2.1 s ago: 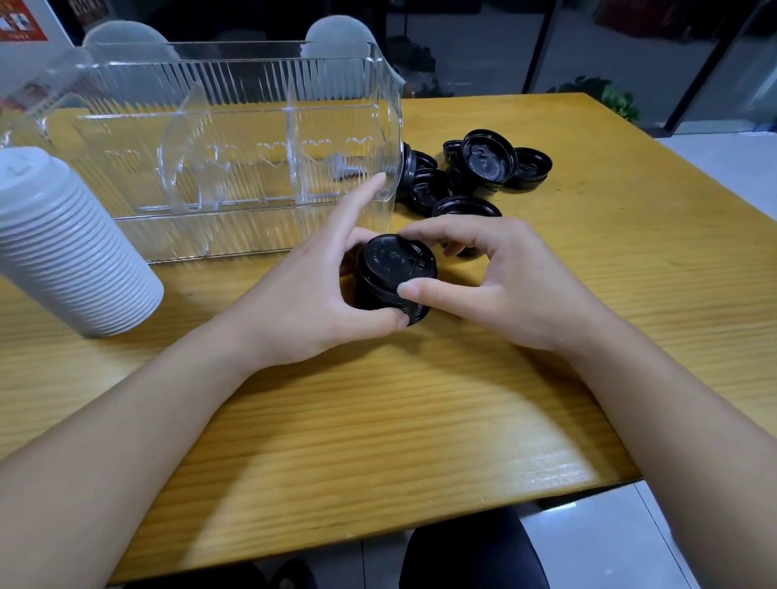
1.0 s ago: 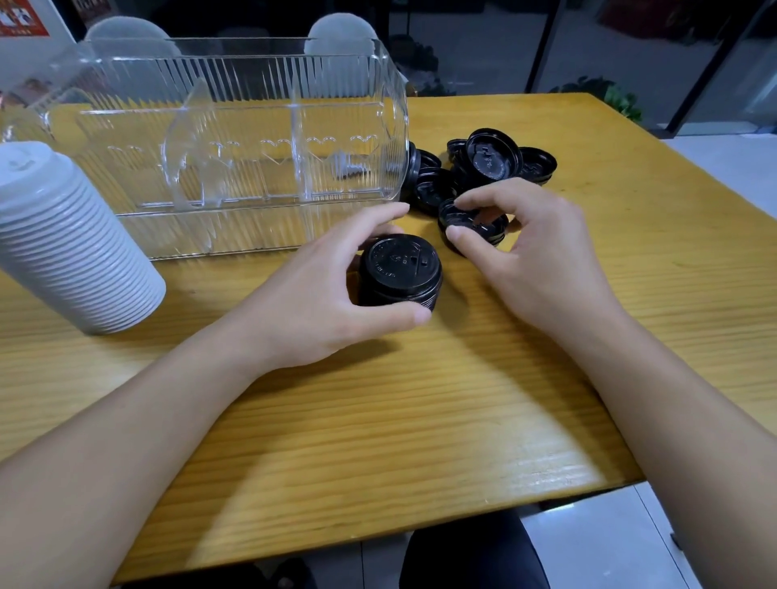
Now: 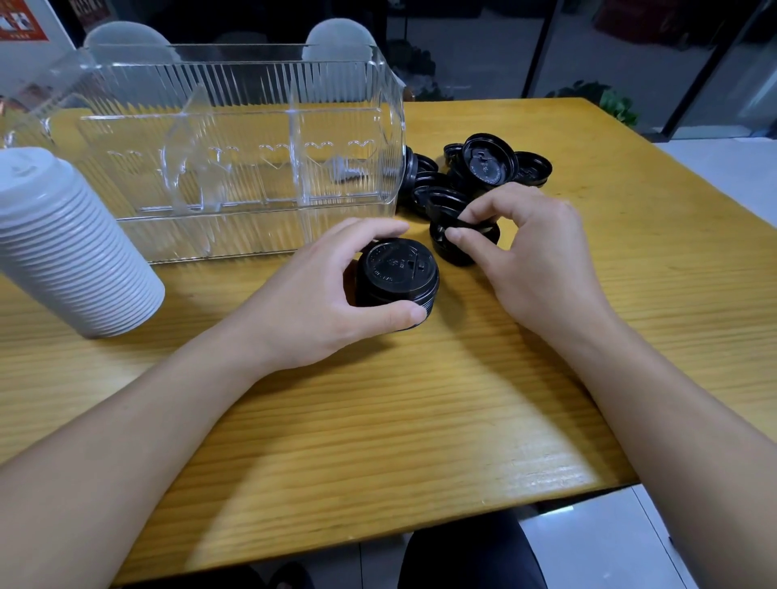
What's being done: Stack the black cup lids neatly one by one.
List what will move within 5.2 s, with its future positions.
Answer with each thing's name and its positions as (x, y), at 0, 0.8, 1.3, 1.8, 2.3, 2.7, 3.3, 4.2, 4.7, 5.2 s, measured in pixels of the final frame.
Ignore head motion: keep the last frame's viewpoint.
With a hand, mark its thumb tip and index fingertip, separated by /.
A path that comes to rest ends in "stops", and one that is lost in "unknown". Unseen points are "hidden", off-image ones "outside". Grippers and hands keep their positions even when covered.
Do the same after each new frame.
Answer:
black cup lid: (459, 213) (421, 222) (408, 224) (401, 235) (419, 221) (400, 264) (403, 268) stops
black cup lid: (461, 247) (461, 247) (461, 247) (461, 247) (461, 247) (461, 247) (461, 247) (458, 232) (456, 239) (454, 220)
left hand: (422, 311)/(410, 230) (410, 285)/(400, 167) (416, 280)/(391, 189) (432, 289)/(379, 213) (428, 324)/(389, 206) (425, 331)/(387, 172) (414, 333)/(394, 180) (416, 303)/(415, 238) stops
right hand: (452, 230)/(465, 230) (470, 195)/(455, 175) (427, 236)/(428, 194) (410, 265)/(421, 192) (421, 254)/(449, 168) (407, 287)/(410, 212) (407, 297)/(409, 231) (452, 260)/(449, 252) (442, 269)/(463, 259) (457, 232)/(464, 231)

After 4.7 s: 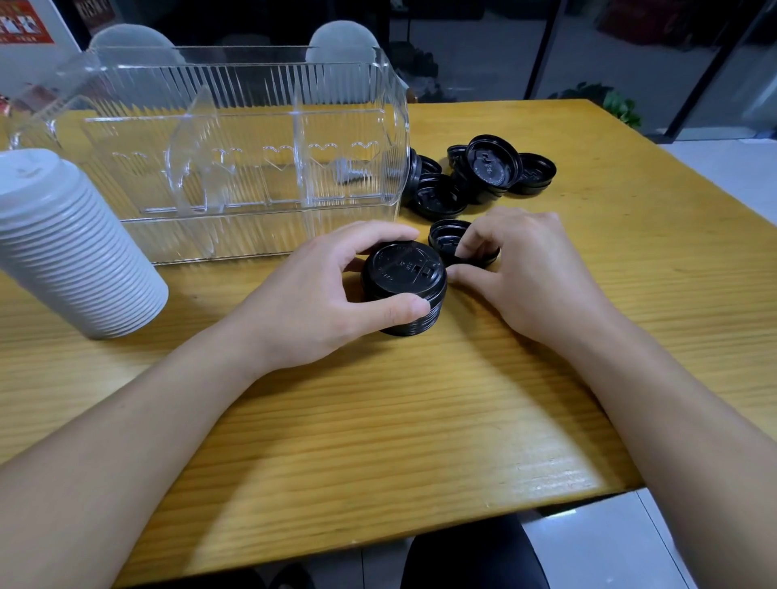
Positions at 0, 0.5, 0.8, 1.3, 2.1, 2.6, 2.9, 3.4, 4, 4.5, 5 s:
black cup lid: (460, 242) (459, 222) (418, 197) (391, 206) (410, 235) (420, 225) (410, 251) (405, 267) stops
left hand: (420, 306)/(419, 241) (420, 304)/(417, 240) (398, 241)/(386, 193) (402, 253)/(377, 181) (419, 285)/(391, 170) (423, 316)/(387, 166) (418, 333)/(396, 179) (412, 332)/(395, 183) (420, 336)/(412, 213) (420, 298)/(415, 241) (418, 297)/(414, 241)
right hand: (445, 271)/(466, 261) (461, 234)/(468, 233) (452, 232)/(456, 230) (420, 261)/(430, 247) (419, 269)/(438, 181) (429, 253)/(441, 191) (418, 275)/(426, 213) (411, 293)/(408, 229) (417, 267)/(422, 215) (444, 266)/(447, 250) (453, 266)/(458, 268)

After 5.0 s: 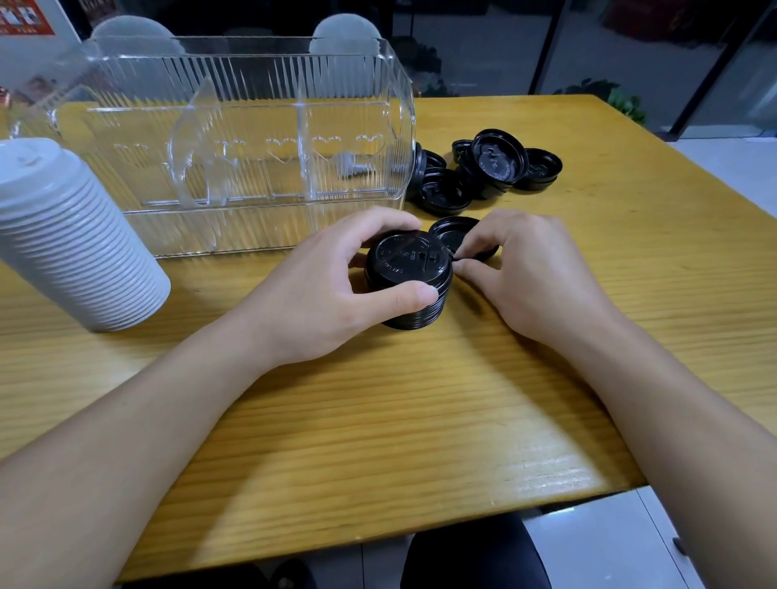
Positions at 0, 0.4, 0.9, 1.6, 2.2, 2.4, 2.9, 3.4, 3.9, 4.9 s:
black cup lid: (461, 239) (452, 193) (435, 177) (424, 210) (415, 253) (412, 261) (410, 261) (408, 260) stops
black cup lid: (499, 157) (499, 157) (499, 157) (499, 157) (499, 157) (499, 157) (499, 157) (499, 157) (498, 154) (469, 214)
left hand: (424, 292)/(419, 235) (432, 283)/(417, 213) (413, 263)/(388, 153) (419, 266)/(397, 180) (434, 325)/(404, 175) (426, 327)/(404, 173) (419, 324)/(396, 173) (430, 322)/(415, 199) (426, 321)/(417, 238) (429, 313)/(415, 209)
right hand: (459, 261)/(464, 263) (471, 207)/(478, 222) (464, 212)/(466, 238) (436, 251)/(454, 169) (423, 280)/(417, 225) (424, 289)/(411, 230) (419, 298)/(415, 222) (424, 259)/(421, 221) (484, 185)/(503, 149) (478, 250)/(483, 247)

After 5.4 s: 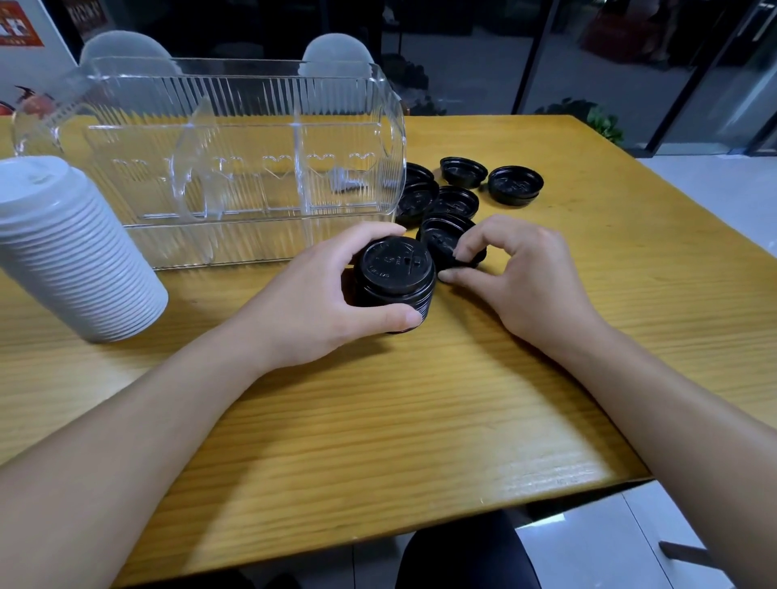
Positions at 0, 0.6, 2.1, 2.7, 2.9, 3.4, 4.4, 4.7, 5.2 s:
black cup lid: (449, 239) (434, 192) (406, 218) (387, 255) (387, 258) (388, 264) (391, 265) (386, 260) (386, 260)
left hand: (416, 321)/(406, 238) (403, 257)/(391, 202) (413, 304)/(376, 175) (400, 320)/(385, 203) (394, 321)/(385, 203) (389, 326)/(383, 208) (407, 316)/(401, 227) (403, 307)/(389, 244) (402, 299)/(393, 241)
right hand: (447, 272)/(467, 266) (461, 210)/(464, 215) (414, 245)/(419, 185) (404, 280)/(397, 229) (401, 284)/(392, 238) (399, 277)/(382, 238) (393, 278)/(394, 230) (440, 243)/(438, 234) (441, 264)/(445, 261)

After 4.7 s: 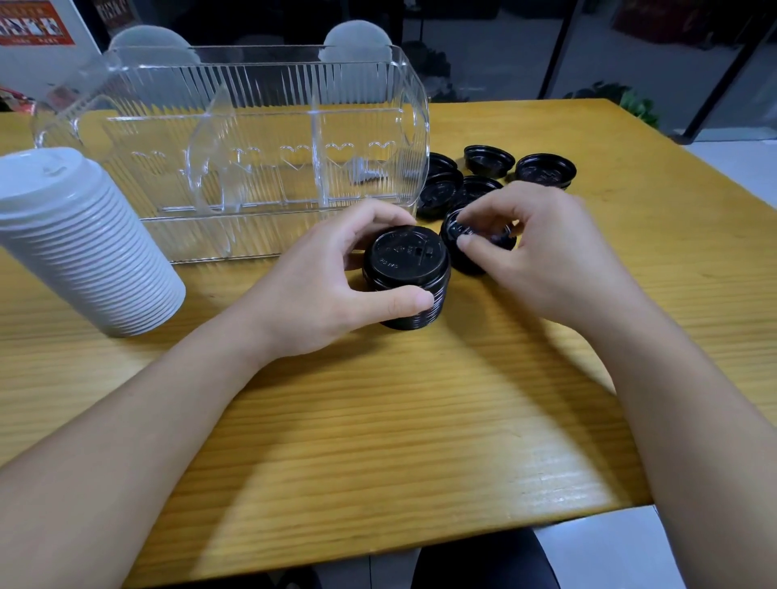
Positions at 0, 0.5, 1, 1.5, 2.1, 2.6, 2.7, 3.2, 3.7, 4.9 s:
black cup lid: (476, 237) (475, 230) (469, 226) (475, 183) (427, 179) (418, 206) (418, 211) (414, 233) (408, 257) (405, 254)
left hand: (425, 304)/(410, 237) (424, 296)/(414, 234) (425, 298)/(415, 233) (434, 281)/(412, 202) (417, 251)/(394, 164) (423, 254)/(402, 176) (424, 256)/(405, 179) (433, 308)/(398, 162) (430, 322)/(400, 173) (428, 284)/(423, 217)
right hand: (465, 236)/(463, 227) (465, 258)/(469, 255) (459, 231)/(482, 253) (501, 174)/(498, 196) (454, 211)/(450, 171) (429, 256)/(441, 166) (427, 256)/(439, 170) (429, 263)/(424, 207) (418, 292)/(409, 233) (452, 242)/(454, 228)

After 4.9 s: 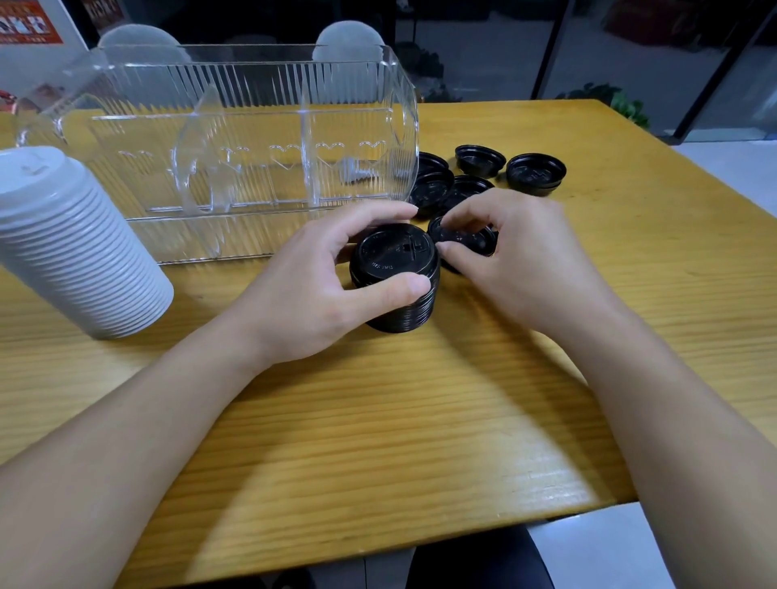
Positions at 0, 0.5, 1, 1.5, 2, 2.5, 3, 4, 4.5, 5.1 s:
black cup lid: (463, 237) (458, 233) (459, 230) (456, 229) (473, 182) (424, 220) (410, 210) (396, 252) stops
left hand: (417, 283)/(412, 217) (416, 282)/(412, 226) (416, 282)/(415, 225) (416, 282)/(415, 225) (406, 247)/(393, 184) (424, 287)/(406, 171) (417, 267)/(391, 177) (423, 319)/(389, 172) (423, 325)/(387, 170) (420, 323)/(410, 211)
right hand: (442, 242)/(444, 227) (448, 256)/(447, 250) (452, 259)/(458, 256) (446, 233)/(466, 250) (514, 140)/(482, 189) (472, 169)/(440, 210) (423, 233)/(433, 155) (396, 282)/(395, 221) (394, 289)/(394, 225) (449, 221)/(439, 214)

